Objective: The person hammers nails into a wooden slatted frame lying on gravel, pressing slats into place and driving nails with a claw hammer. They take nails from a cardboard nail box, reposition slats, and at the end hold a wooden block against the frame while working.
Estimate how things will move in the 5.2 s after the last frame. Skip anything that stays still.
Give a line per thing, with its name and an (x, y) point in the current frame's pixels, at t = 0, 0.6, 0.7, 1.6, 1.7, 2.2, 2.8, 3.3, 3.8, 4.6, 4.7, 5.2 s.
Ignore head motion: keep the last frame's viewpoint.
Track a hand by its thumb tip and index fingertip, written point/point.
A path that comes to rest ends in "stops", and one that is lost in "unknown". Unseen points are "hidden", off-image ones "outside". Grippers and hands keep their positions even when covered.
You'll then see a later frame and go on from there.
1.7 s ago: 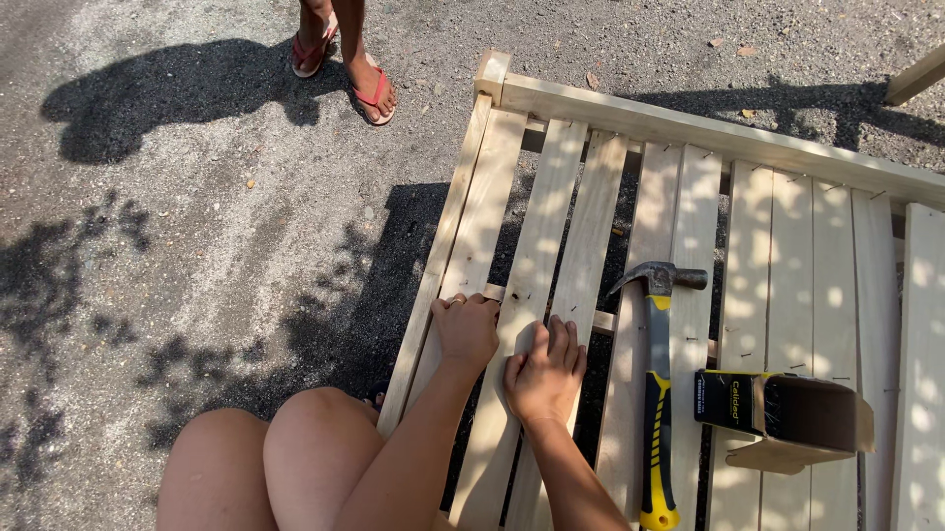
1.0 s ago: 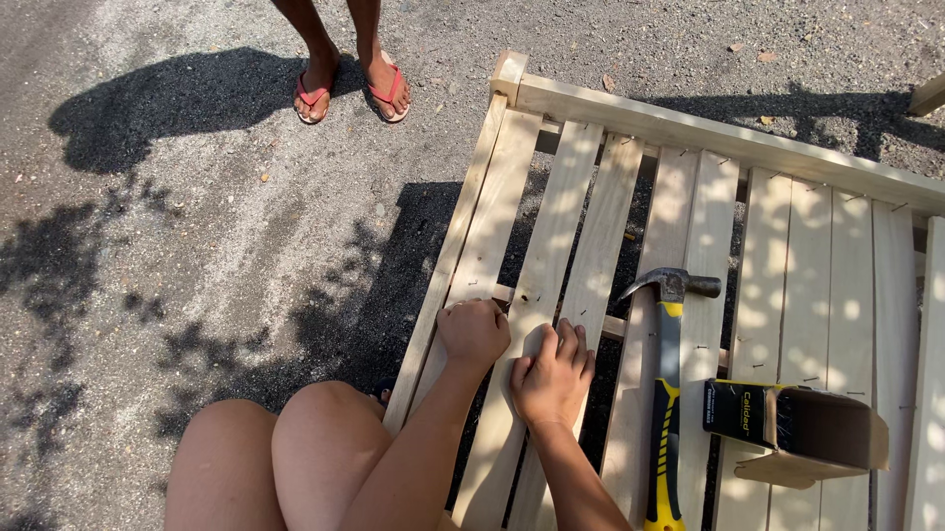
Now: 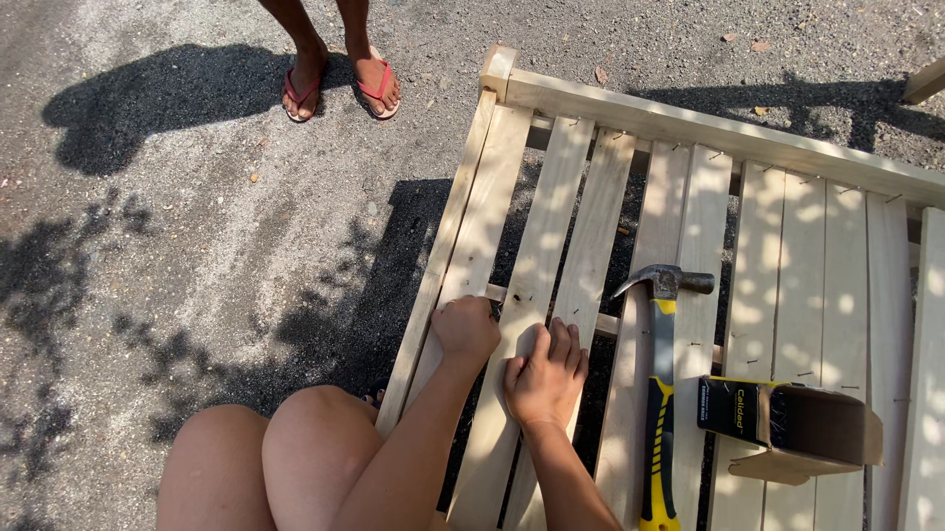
left hand: (488, 318)/(487, 316) (481, 324)/(471, 288) (485, 332)/(464, 285) (497, 304)/(499, 263) (501, 304)/(500, 268) (498, 309)/(501, 265) (497, 300)/(491, 255) (506, 301)/(493, 260) (472, 270)/(449, 226) (473, 315)/(437, 269) stops

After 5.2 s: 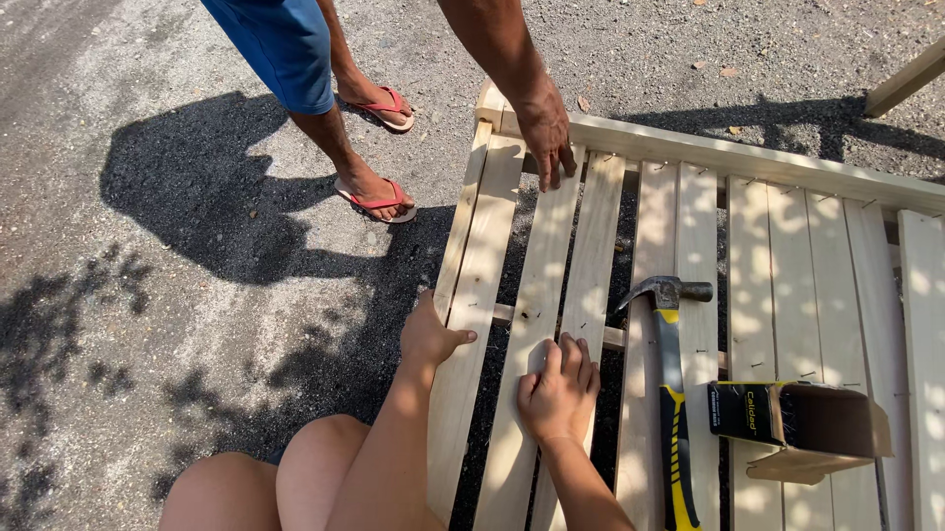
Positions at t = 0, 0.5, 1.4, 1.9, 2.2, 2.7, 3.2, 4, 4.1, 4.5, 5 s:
left hand: (476, 338)/(442, 298) (476, 339)/(439, 297) (475, 339)/(437, 296) (476, 339)/(439, 297) (476, 338)/(437, 293) (535, 341)/(532, 299) (533, 343)/(534, 305) (535, 342)/(535, 305) (535, 342)/(535, 304) (529, 337)/(524, 294) (491, 305)/(506, 269)
right hand: (535, 373)/(551, 341) (535, 374)/(553, 340) (533, 377)/(552, 342) (533, 376)/(552, 342) (535, 375)/(551, 343) (528, 376)/(546, 345) (531, 380)/(547, 344) (532, 379)/(548, 342) (532, 379)/(549, 342) (531, 381)/(548, 344) (538, 392)/(567, 354)

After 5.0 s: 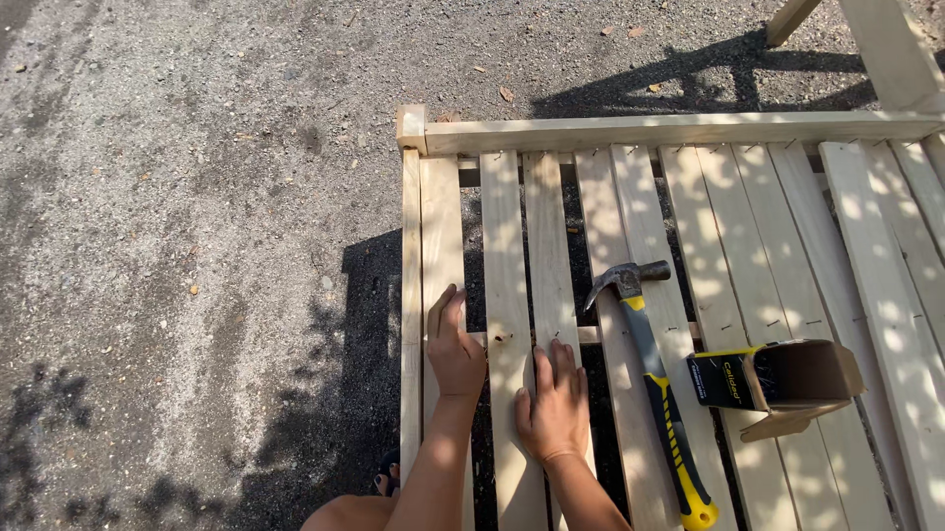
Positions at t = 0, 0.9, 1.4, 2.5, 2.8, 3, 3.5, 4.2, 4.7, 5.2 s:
tapered wooden block: hidden hidden hidden outside outside outside outside outside (540, 476) (521, 354)
left hand: (456, 322)/(461, 283) (536, 338)/(534, 299) (521, 346)/(513, 301) outside outside outside outside outside (529, 373)/(527, 384) (482, 384)/(469, 338)
right hand: (524, 392)/(542, 347) (509, 464)/(526, 416) (489, 467)/(507, 410) outside outside outside outside outside outside (569, 363)/(591, 364)

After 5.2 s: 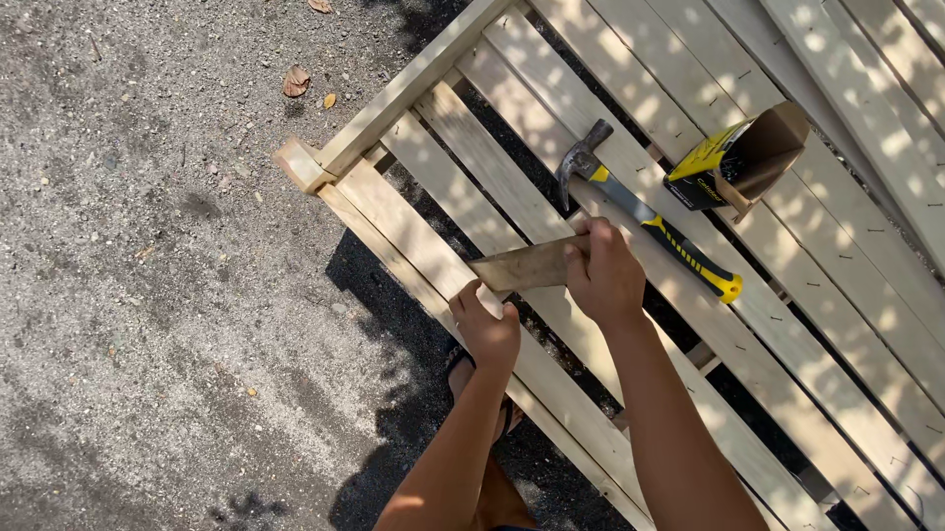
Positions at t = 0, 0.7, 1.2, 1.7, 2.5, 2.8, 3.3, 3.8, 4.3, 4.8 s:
tapered wooden block: (532, 265) (530, 247) (528, 248) (427, 141) (441, 132) (451, 149) (593, 272) (665, 428) (714, 480) (701, 436)
long pale wooden slat: (554, 391) (554, 391) (554, 391) (554, 391) (498, 351) (495, 348) (543, 411) (554, 434) (584, 465) (614, 498)
left hand: (512, 294)/(477, 269) (473, 262)/(476, 253) (470, 260)/(465, 233) (444, 225)/(419, 195) (447, 219)/(443, 188) (430, 236)/(432, 223) (482, 289)/(460, 290) (465, 280)/(438, 288) (492, 315)/(495, 301) (656, 428)/(650, 373)
right hand: (567, 239)/(584, 226) (573, 172)/(584, 187) (576, 190)/(580, 205) (468, 67)/(476, 92) (477, 58)/(488, 59) (502, 89)/(513, 104) (708, 313)/(689, 320) (766, 509)/(746, 509) (757, 475)/(751, 490) (703, 362)/(726, 375)

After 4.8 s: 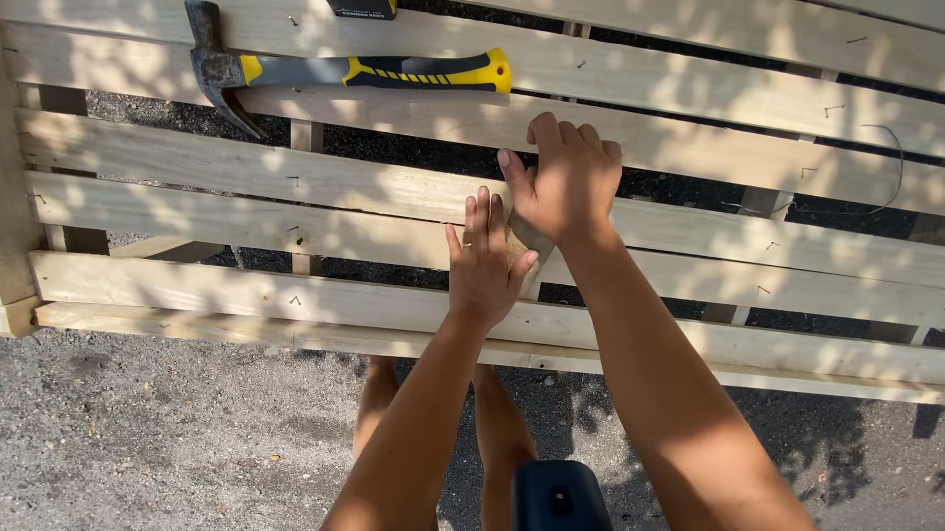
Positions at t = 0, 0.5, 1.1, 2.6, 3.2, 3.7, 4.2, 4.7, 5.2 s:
tapered wooden block: (529, 236) (527, 213) (642, 259) (757, 260) (838, 273) outside outside outside (925, 305)
left hand: (534, 245)/(492, 196) (542, 223)/(501, 161) (591, 276)/(584, 234) (751, 266)/(712, 186) (823, 294)/(800, 257) outside (940, 285)/(899, 227) (916, 299)/(874, 270) (874, 297)/(864, 245)
right hand: (504, 147)/(534, 141) (501, 81)/(518, 86) (706, 182)/(712, 213) (752, 156)/(761, 156) (930, 232)/(934, 253) outside outside outside (937, 225)/(938, 238)

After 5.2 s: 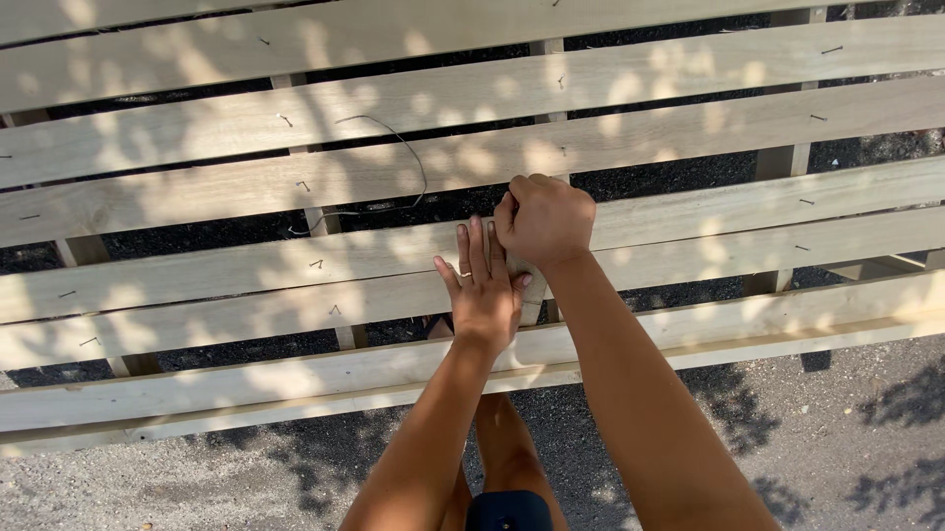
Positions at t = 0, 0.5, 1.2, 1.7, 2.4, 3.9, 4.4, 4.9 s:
tapered wooden block: (526, 274) (525, 252) (778, 247) (877, 238) outside outside outside (853, 215)
long pale wooden slat: (436, 360) (403, 369) (450, 370) (534, 352) (619, 337) (749, 309) (718, 313) (690, 316)
left hand: (528, 266)/(490, 216) (522, 286)/(497, 245) (557, 333)/(521, 338) (515, 317)/(499, 327) (745, 304)/(734, 289) outside/(938, 133) (838, 270)/(839, 254) (843, 215)/(797, 182)
right hand: (506, 184)/(518, 197) (506, 170)/(526, 191) (868, 165)/(877, 191) (931, 151)/outside outside outside outside (823, 126)/(835, 138)

